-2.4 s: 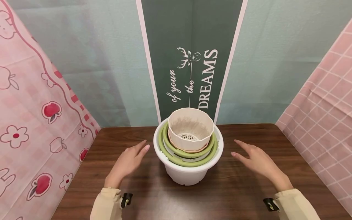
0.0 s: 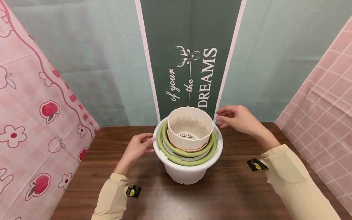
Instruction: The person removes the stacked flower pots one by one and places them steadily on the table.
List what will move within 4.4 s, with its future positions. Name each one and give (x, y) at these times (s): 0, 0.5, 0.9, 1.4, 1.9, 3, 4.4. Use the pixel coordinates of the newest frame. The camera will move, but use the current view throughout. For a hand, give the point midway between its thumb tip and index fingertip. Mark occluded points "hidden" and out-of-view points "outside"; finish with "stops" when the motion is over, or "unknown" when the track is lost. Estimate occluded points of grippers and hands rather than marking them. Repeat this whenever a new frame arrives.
right hand: (220, 118) (216, 117) (213, 119) (213, 119) (213, 119) (213, 120) (217, 116)

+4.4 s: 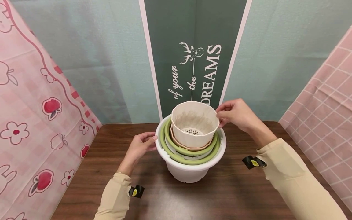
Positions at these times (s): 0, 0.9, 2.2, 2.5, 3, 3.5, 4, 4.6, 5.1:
cream faceted flower pot: (195, 124) (199, 118) (221, 104) (229, 103) (238, 105) (241, 106) (240, 112) (234, 122) (230, 128)
right hand: (221, 115) (228, 104) (251, 91) (260, 92) (270, 95) (273, 96) (269, 103) (258, 119) (253, 126)

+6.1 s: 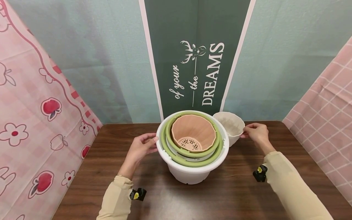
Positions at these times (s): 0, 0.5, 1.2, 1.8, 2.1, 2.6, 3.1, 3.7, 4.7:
cream faceted flower pot: (230, 127) (229, 124) (227, 121) (227, 121) (227, 122) (223, 124) stops
right hand: (250, 129) (248, 127) (246, 126) (245, 126) (244, 126) (246, 125) (243, 123) (239, 120) (223, 117)

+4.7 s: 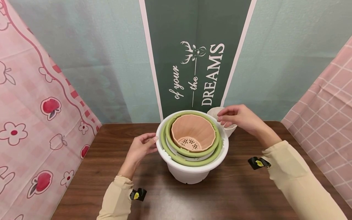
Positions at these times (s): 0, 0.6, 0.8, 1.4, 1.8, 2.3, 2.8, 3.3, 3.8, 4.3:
right hand: (223, 118) (216, 122) (216, 122) (216, 123) (216, 123) (214, 123) (213, 124) (213, 125) (211, 122) (211, 122)

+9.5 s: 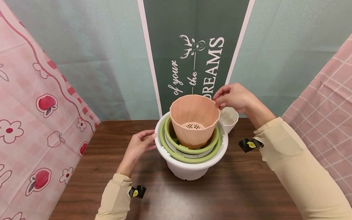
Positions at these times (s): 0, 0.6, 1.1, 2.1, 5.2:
peach faceted flower pot: (195, 120) (198, 113) (203, 108) (226, 102) (262, 126)
right hand: (219, 102) (224, 93) (230, 87) (255, 84) (292, 121)

